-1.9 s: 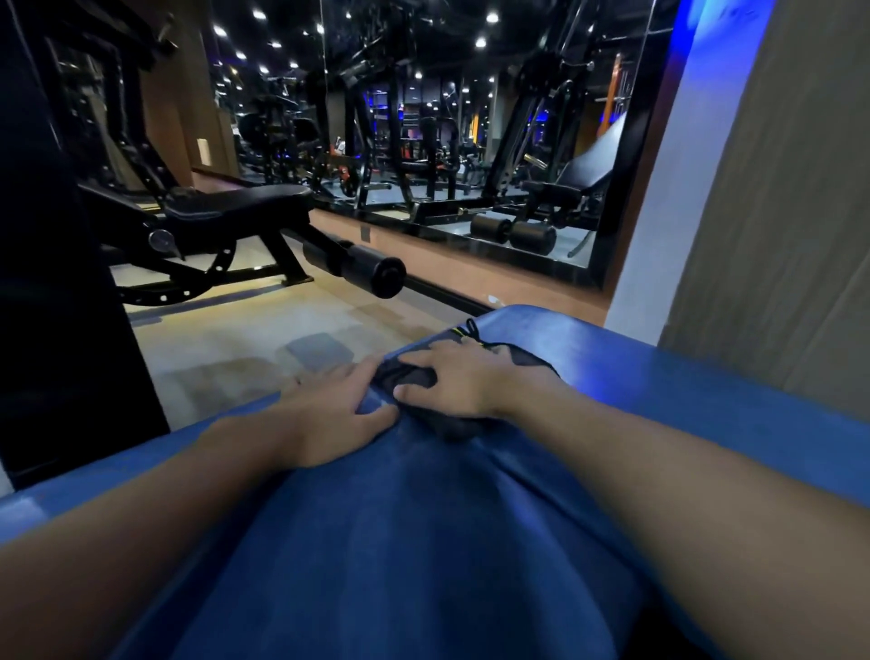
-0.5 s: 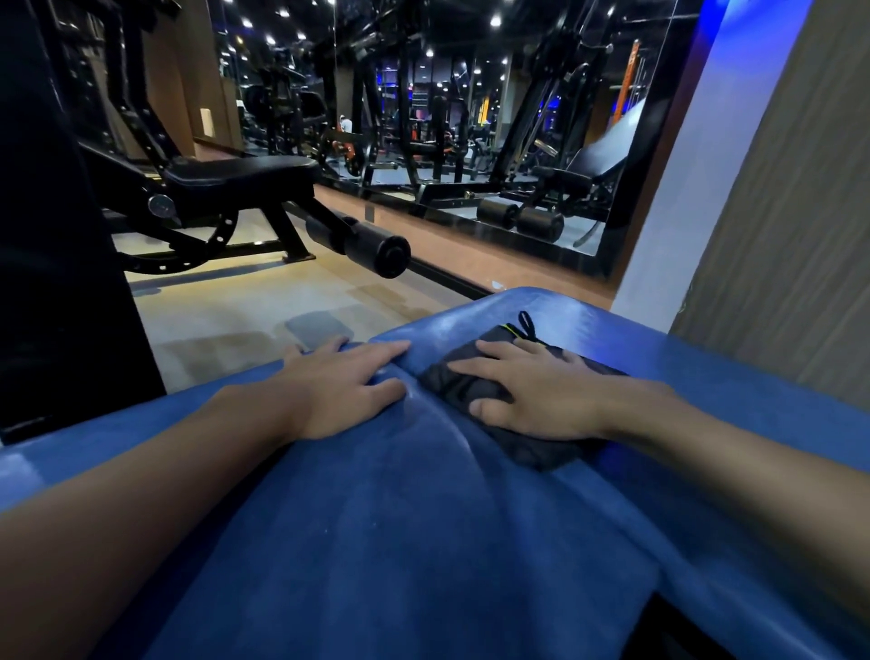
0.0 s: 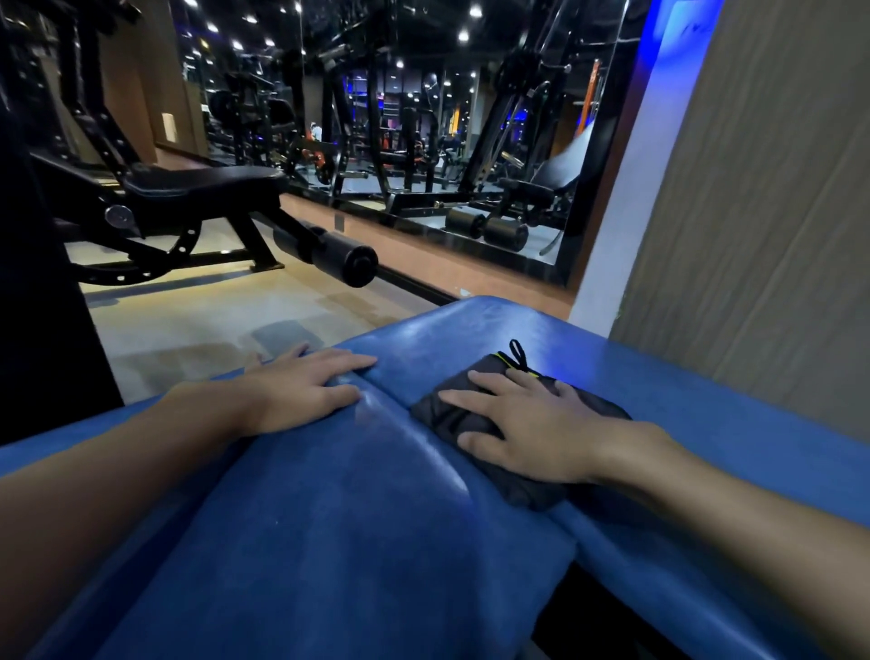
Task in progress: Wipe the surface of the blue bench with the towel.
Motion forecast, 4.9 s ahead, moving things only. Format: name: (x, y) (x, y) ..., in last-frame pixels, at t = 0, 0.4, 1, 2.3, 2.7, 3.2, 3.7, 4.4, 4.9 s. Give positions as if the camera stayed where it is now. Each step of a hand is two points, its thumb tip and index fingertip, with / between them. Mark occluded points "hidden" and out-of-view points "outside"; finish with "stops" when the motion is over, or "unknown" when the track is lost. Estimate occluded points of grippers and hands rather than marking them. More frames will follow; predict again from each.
dark gray towel with yellow trim: (521, 427) (590, 467) (809, 651) outside outside outside outside hidden hidden
left hand: (363, 384)/(381, 359) (440, 431)/(450, 388) (592, 536)/(593, 477) (656, 601)/(689, 519) outside/(799, 563) outside outside unknown
right hand: (460, 434)/(440, 388) (517, 472)/(493, 412) outside/(654, 542) outside outside outside outside unknown

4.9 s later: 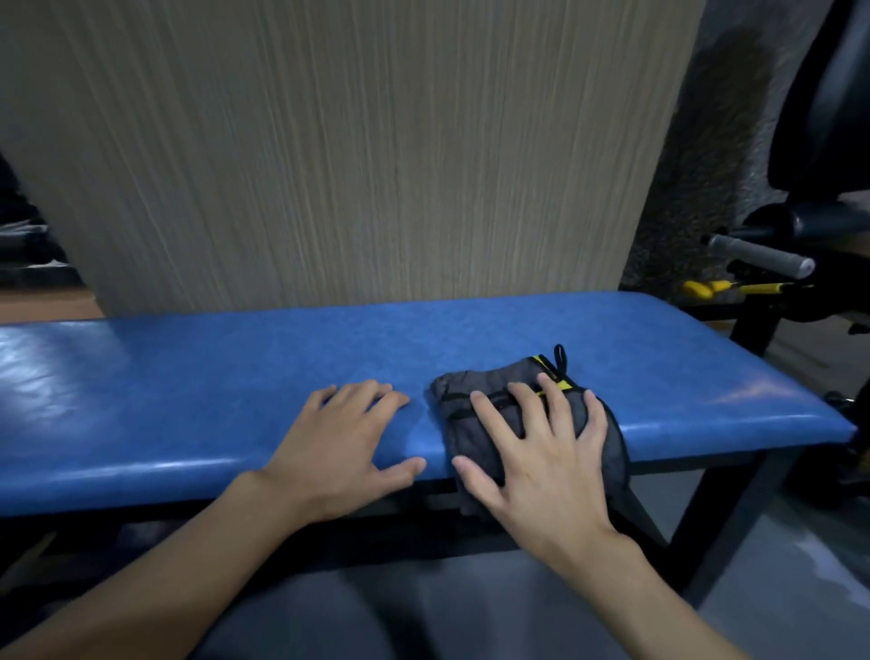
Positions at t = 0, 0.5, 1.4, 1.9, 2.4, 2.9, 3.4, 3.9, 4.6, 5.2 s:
dark gray towel with yellow trim: (530, 433) (565, 426) (680, 418) (775, 408) (809, 391) (761, 369) (726, 347) (669, 314) (658, 309) (616, 309)
left hand: (425, 463)/(403, 407) (434, 457)/(398, 409) (566, 439)/(535, 394) (666, 419)/(616, 385) (738, 426)/(667, 382) (690, 364)/(659, 344) (658, 336)/(633, 328) (641, 313)/(610, 302) (614, 316)/(587, 294) (578, 319)/(543, 295)
right hand: (466, 456)/(486, 401) (511, 436)/(533, 400) (629, 413)/(647, 389) (743, 403)/(745, 380) (779, 371)/(785, 345) (733, 349)/(730, 324) (702, 333)/(703, 313) (643, 301)/(648, 285) (627, 300)/(623, 287) (571, 303)/(572, 292)

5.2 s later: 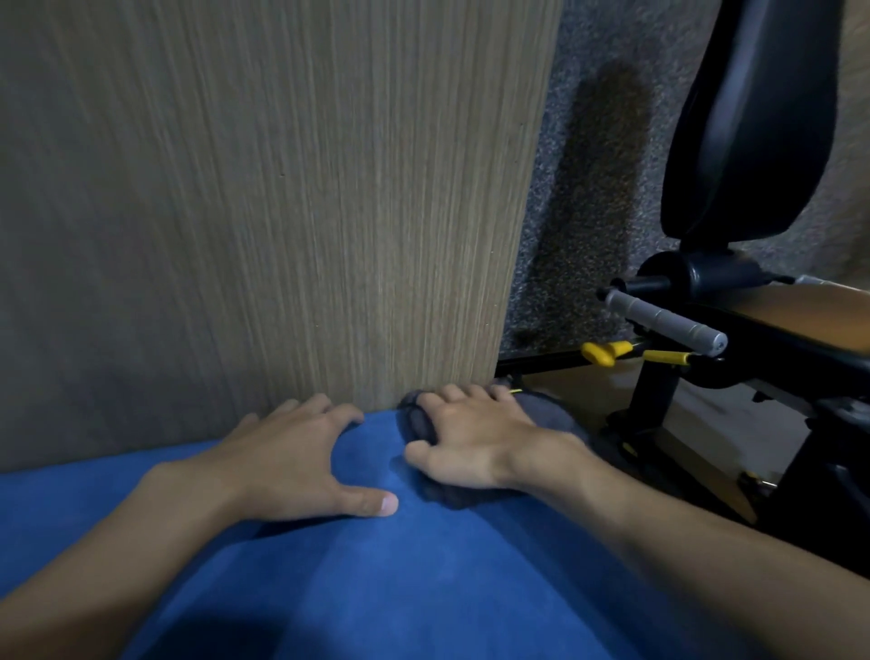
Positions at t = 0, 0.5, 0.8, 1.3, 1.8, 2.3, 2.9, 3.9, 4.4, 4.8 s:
dark gray towel with yellow trim: (483, 444) (453, 444) (466, 443) (427, 449) (399, 454) (333, 477) (227, 495) outside outside outside
left hand: (398, 506)/(370, 420) (345, 515)/(326, 436) (272, 513)/(272, 435) (205, 538)/(219, 449) (190, 544)/(193, 450) (331, 411)/(337, 374) (308, 473)/(294, 419) (83, 504)/(104, 442) (45, 506)/(73, 447) outside
right hand: (406, 443)/(420, 406) (370, 444)/(387, 408) (396, 431)/(412, 398) (354, 437)/(371, 410) (317, 444)/(342, 419) (402, 408)/(402, 437) (353, 440)/(354, 422) (97, 495)/(131, 493) (79, 520)/(103, 470) (77, 526)/(104, 473)

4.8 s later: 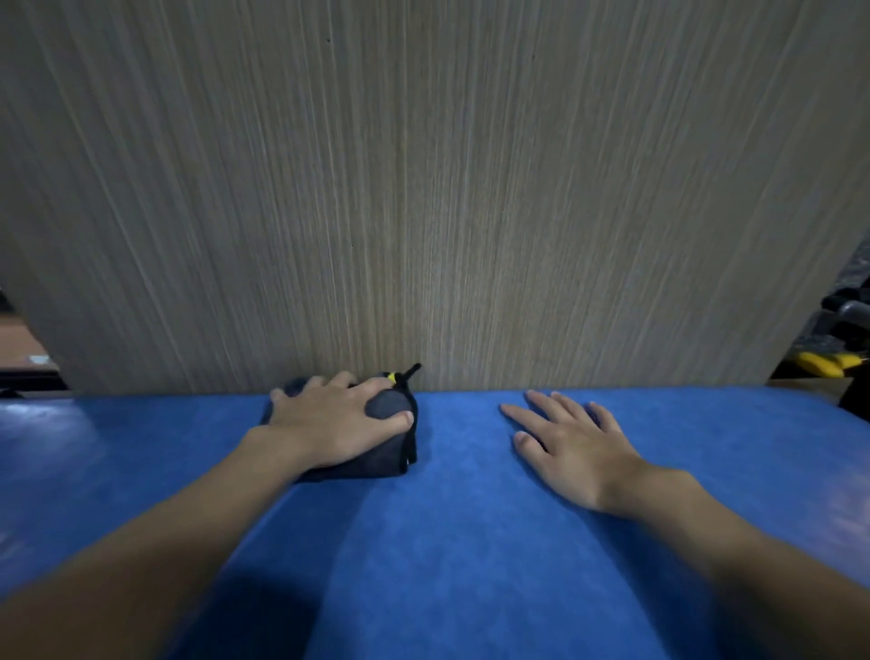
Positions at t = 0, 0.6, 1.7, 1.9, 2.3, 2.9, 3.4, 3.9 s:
dark gray towel with yellow trim: (343, 427) (312, 429) (72, 433) (21, 430) outside outside outside outside
left hand: (413, 411)/(393, 380) (380, 413)/(368, 379) (136, 410)/(144, 381) (86, 404)/(88, 381) (19, 371)/(5, 373) outside outside outside
right hand: (520, 429)/(503, 400) (418, 433)/(420, 405) (150, 444)/(177, 420) (89, 449)/(123, 423) outside outside outside outside

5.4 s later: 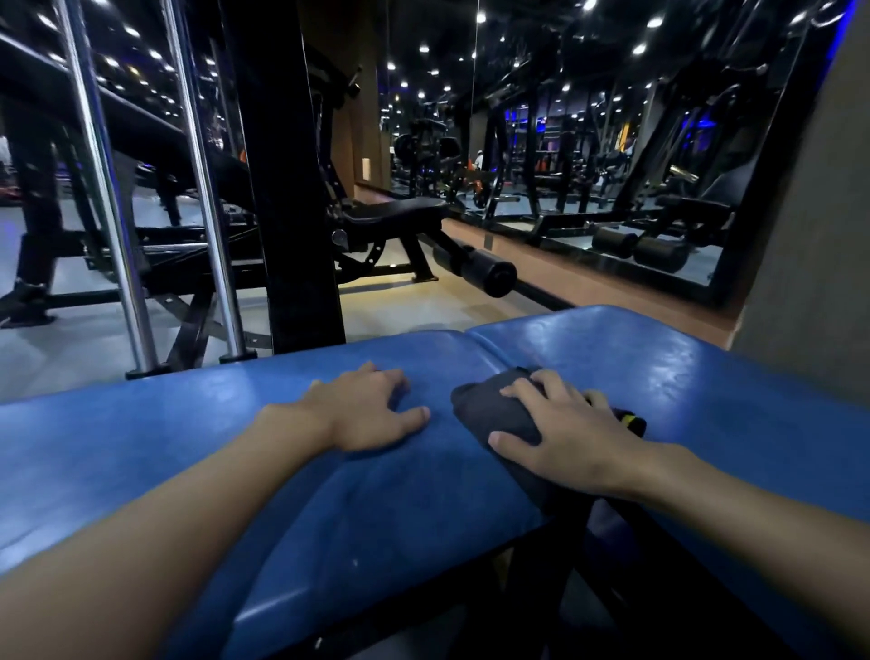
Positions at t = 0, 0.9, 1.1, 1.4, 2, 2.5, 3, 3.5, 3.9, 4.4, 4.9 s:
dark gray towel with yellow trim: (537, 429) (455, 346) (481, 374) (541, 436) (468, 365) (456, 357) (534, 443) (443, 353) (439, 355) (499, 448) (410, 352)
left hand: (435, 414)/(408, 399) (416, 413)/(395, 386) (412, 425)/(389, 392) (414, 443)/(393, 405) (408, 449)/(383, 408) (405, 445)/(384, 406) (382, 429)/(366, 395) (373, 443)/(357, 403) (371, 441)/(353, 404) (354, 429)/(337, 397) (350, 439)/(332, 406)
right hand: (488, 432)/(497, 393) (417, 340)/(424, 320) (441, 373)/(446, 342) (491, 441)/(493, 384) (424, 362)/(431, 332) (424, 359)/(429, 328) (487, 447)/(483, 387) (403, 350)/(409, 323) (407, 356)/(409, 326) (457, 459)/(449, 397) (372, 352)/(376, 327)

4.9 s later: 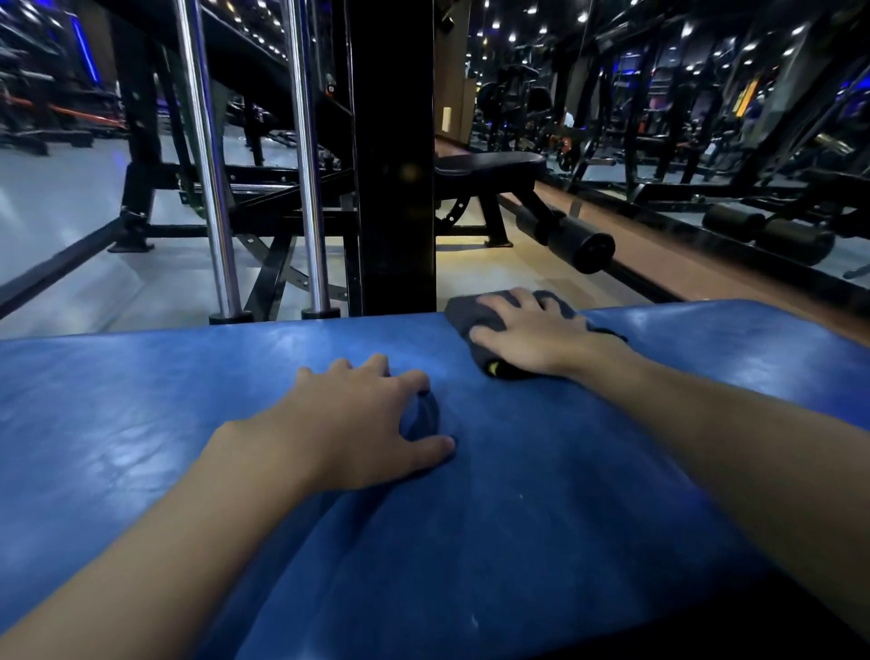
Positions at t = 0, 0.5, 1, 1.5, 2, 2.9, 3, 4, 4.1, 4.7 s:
dark gray towel with yellow trim: (517, 335) (544, 375) (585, 476) (590, 460) (525, 378) (527, 497) (529, 498) (490, 413) (510, 471) (468, 399)
left hand: (456, 441)/(427, 391) (455, 441)/(426, 394) (586, 403)/(522, 364) (586, 406)/(556, 391) (579, 408)/(555, 356) (640, 510)/(576, 424) (642, 508)/(575, 413) (567, 415)/(540, 363) (599, 482)/(563, 403) (542, 399)/(507, 348)
right hand: (474, 329)/(477, 299) (491, 381)/(488, 331) (644, 408)/(641, 353) (654, 385)/(626, 367) (684, 372)/(639, 352) (650, 383)/(660, 434) (617, 402)/(610, 431) (615, 362)/(574, 354) (619, 364)/(579, 365) (592, 414)/(556, 378)

